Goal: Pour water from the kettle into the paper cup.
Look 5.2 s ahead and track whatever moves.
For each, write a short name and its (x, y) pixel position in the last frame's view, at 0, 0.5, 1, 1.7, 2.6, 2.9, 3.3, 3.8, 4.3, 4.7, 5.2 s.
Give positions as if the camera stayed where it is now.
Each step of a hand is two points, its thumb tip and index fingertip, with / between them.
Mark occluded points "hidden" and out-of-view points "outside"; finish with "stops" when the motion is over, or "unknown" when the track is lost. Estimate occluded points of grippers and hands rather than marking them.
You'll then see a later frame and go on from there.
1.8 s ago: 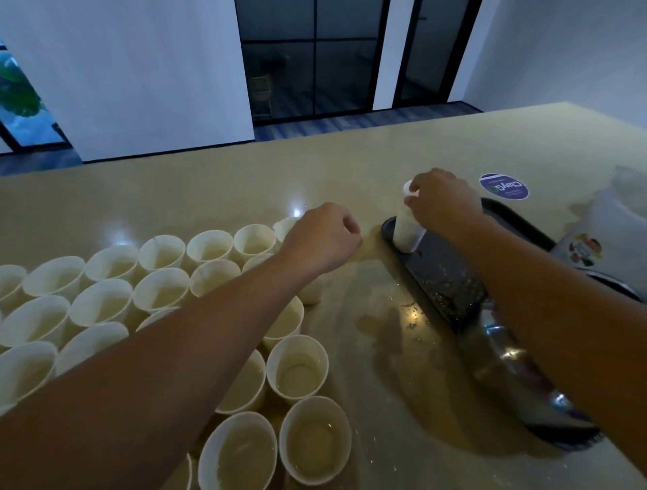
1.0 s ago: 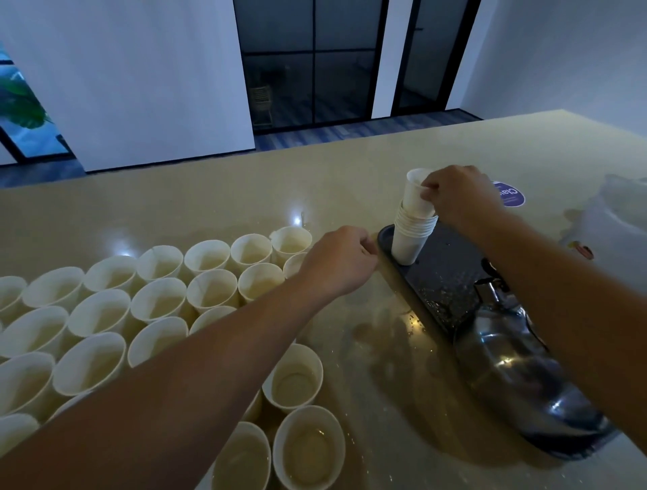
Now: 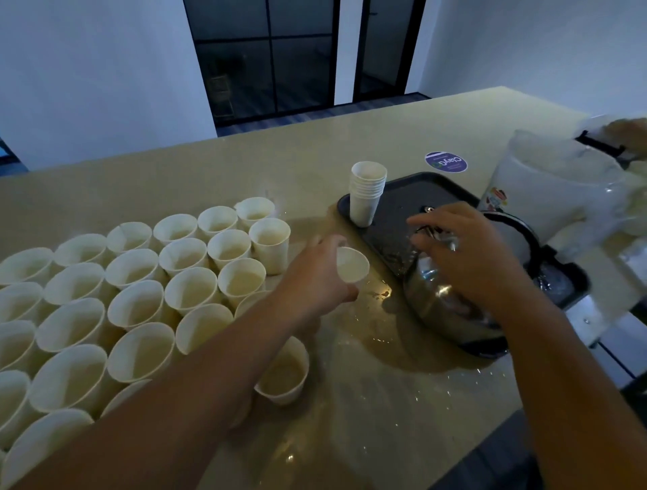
steel kettle with black handle: (457, 295) (462, 289) (454, 287) (457, 298) (456, 297) (457, 298) (455, 297) (472, 293) (495, 294) (492, 290) (467, 280)
white paper cup: (349, 271) (354, 294) (346, 297) stops
left hand: (362, 290)/(346, 232) (362, 304)/(354, 254) (373, 247)/(370, 209) (384, 243)/(383, 231) (375, 252)/(374, 243) (378, 253)/(377, 245) (379, 249)/(379, 240) (415, 207)/(436, 196) (458, 251)/(462, 232) (450, 254)/(456, 214) (352, 242)/(359, 239)
right hand: (415, 237)/(405, 219) (490, 218)/(500, 206) (484, 216)/(484, 200) (432, 222)/(434, 212) (396, 224)/(394, 209) (397, 225)/(397, 213) (404, 224)/(402, 207) (493, 189)/(494, 177) (506, 218)/(511, 205) (501, 213)/(501, 208) (414, 231)/(425, 257)

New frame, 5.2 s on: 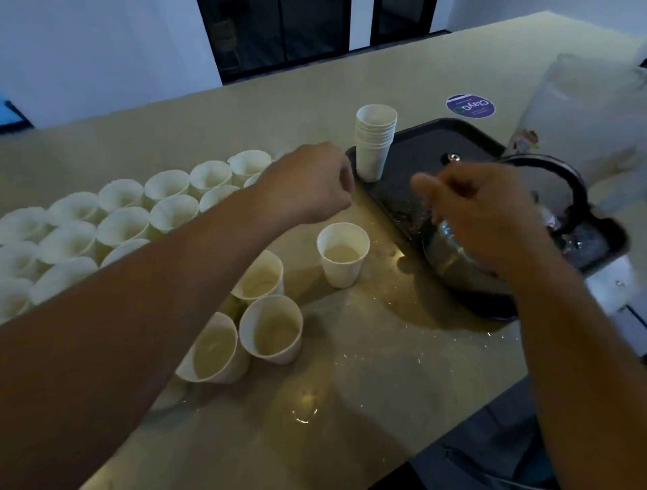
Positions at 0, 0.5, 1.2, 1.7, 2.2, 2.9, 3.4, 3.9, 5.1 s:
stack of white paper cups: (373, 142) (373, 142) (373, 142) (373, 142) (365, 143) (309, 135) (290, 162) (305, 156) (218, 181)
white paper cup: (343, 255) (335, 254) (286, 232) (276, 227) stops
white paper cup: hidden hidden hidden hidden hidden hidden hidden (304, 102) (309, 268)
left hand: (348, 195)/(356, 192) (312, 236)/(299, 241) (272, 209)/(258, 217) (285, 192)/(279, 197) (334, 173)/(330, 176) (333, 183)/(270, 87) (313, 209)/(264, 113) (326, 202)/(277, 106) (258, 189)/(170, 140)
right hand: (416, 178)/(429, 209) (356, 239)/(362, 270) (306, 210)/(311, 234) (316, 159)/(332, 186) (370, 123)/(370, 124) (315, 106)/(305, 91) (319, 131)/(294, 125) (333, 94)/(311, 89) (324, 283)/(314, 271)

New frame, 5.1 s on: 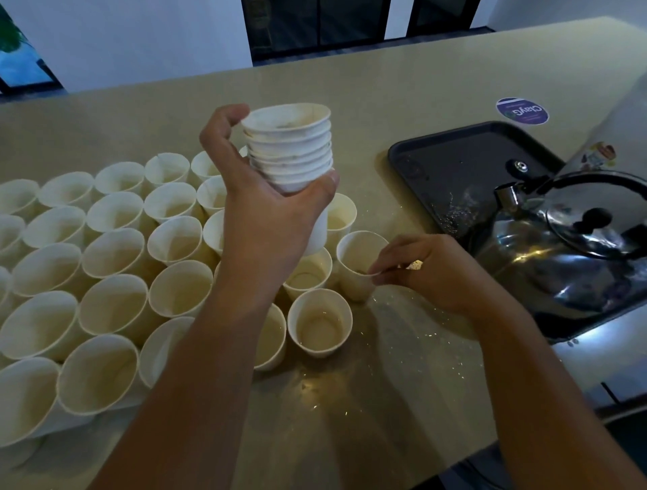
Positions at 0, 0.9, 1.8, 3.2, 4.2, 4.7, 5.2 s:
steel kettle with black handle: (558, 258) (558, 258) (558, 258) (511, 301) (518, 297) (521, 298) (523, 301)
stack of white paper cups: (293, 167) (462, 131) (423, 180) stops
left hand: (334, 180)/(251, 118) (473, 167)/(456, 82) (485, 183)/(506, 158) (413, 207)/(438, 212) (398, 206)/(413, 220) (405, 208)/(417, 222) (402, 208)/(418, 222)
right hand: (374, 282)/(368, 269) (443, 149)/(479, 67) outside (497, 196)/(490, 178) (453, 191)/(449, 179) (454, 192)/(443, 176) (451, 194)/(440, 178)

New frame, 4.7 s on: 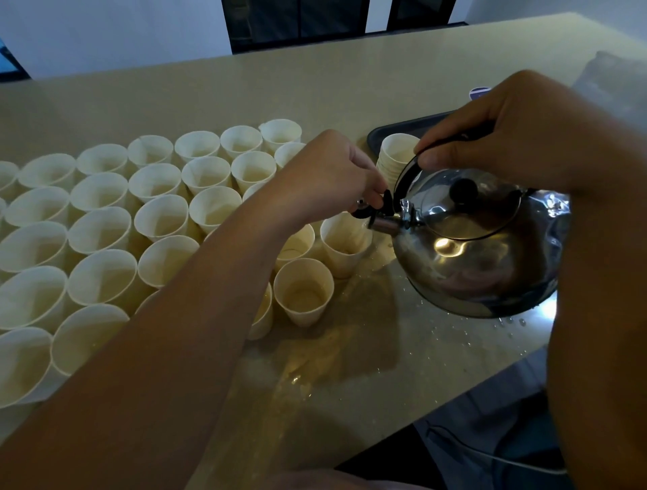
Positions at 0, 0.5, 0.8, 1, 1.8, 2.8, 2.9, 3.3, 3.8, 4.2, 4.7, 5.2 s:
steel kettle with black handle: (473, 239) (473, 240) (471, 245) (490, 245) (529, 238) (538, 222) stops
stack of white paper cups: (395, 159) (395, 159) (395, 159) (395, 159) (395, 159) (395, 159) (395, 159) (395, 159) (395, 159) (395, 159) (397, 181) (403, 191)
white paper cup: (345, 242) (345, 242) (345, 242) (345, 242) (345, 242) (345, 242) (345, 242) (343, 241) (335, 230) (344, 237) stops
left hand: (379, 176)/(390, 188) (377, 176)/(391, 189) (387, 165)/(399, 182) (429, 148)/(426, 166) (525, 171)/(522, 177) (351, 206)/(360, 193) (323, 213)/(328, 202) (312, 243)/(313, 246) (321, 219)/(325, 224) (357, 192)/(363, 194) (430, 172)/(395, 141) (434, 166)/(406, 140)
right hand: (420, 156)/(411, 143) (417, 159)/(408, 145) (438, 154)/(433, 141) (493, 141)/(489, 126) (572, 148)/(572, 138) (501, 151)/(495, 146) (405, 214)/(402, 196) (344, 270)/(346, 232) (336, 263)/(343, 224) (410, 159)/(405, 142) (420, 173)/(415, 166) (442, 164)/(432, 164)

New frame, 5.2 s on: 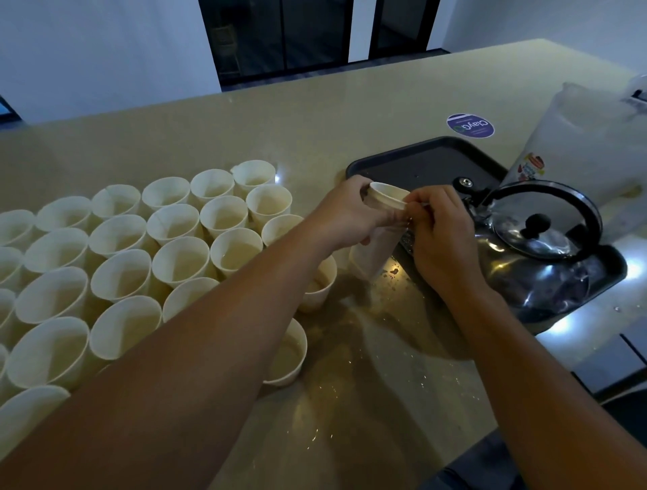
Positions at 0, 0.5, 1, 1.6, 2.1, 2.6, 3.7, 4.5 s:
steel kettle with black handle: (526, 261) (526, 261) (526, 261) (526, 261) (526, 261) (526, 261) (538, 283) (522, 316)
stack of white paper cups: (379, 232) (379, 230) (379, 234) (372, 247) (367, 226) (353, 214) stops
white paper cup: hidden (392, 187) (396, 197) (398, 187) (421, 233) (375, 297) stops
left hand: (408, 209)/(379, 180) (415, 210)/(385, 177) (403, 207)/(384, 173) (388, 218)/(374, 193) (384, 229)/(363, 218) (386, 197)/(399, 150) (467, 200)/(471, 180) (414, 250)/(427, 232)
right hand: (416, 205)/(406, 205) (416, 200)/(406, 198) (417, 210)/(408, 207) (423, 189)/(415, 192) (466, 236)/(455, 238) (435, 279)/(422, 263) (558, 174)/(561, 156) (475, 204)/(470, 187)

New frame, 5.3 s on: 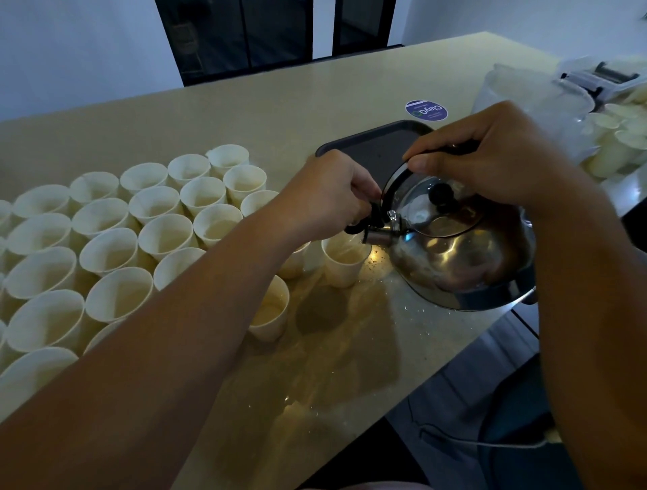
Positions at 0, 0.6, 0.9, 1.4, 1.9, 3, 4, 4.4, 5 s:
steel kettle with black handle: (460, 242) (458, 248) (453, 231) (451, 227) (445, 216) stops
stack of white paper cups: (323, 183) (323, 183) (323, 183) (323, 183) (323, 183) (323, 183) (332, 199) (335, 181) (318, 171)
white paper cup: (345, 259) (345, 259) (345, 259) (345, 259) (345, 259) (308, 279) (304, 266) stops
left hand: (369, 204)/(385, 190) (389, 178)/(405, 135) (405, 191)/(420, 146) (410, 186)/(426, 142) (393, 181)/(410, 166) (277, 248)/(284, 231) (301, 198)/(312, 182) (340, 208)/(299, 142) (352, 212)/(303, 119)
right hand: (408, 158)/(405, 146) (464, 139)/(462, 128) (481, 139)/(482, 133) (484, 145)/(482, 139) (471, 158)/(465, 156) (323, 246)/(307, 246) (352, 206)/(346, 200) (372, 161)/(364, 154) (360, 156)/(347, 150)

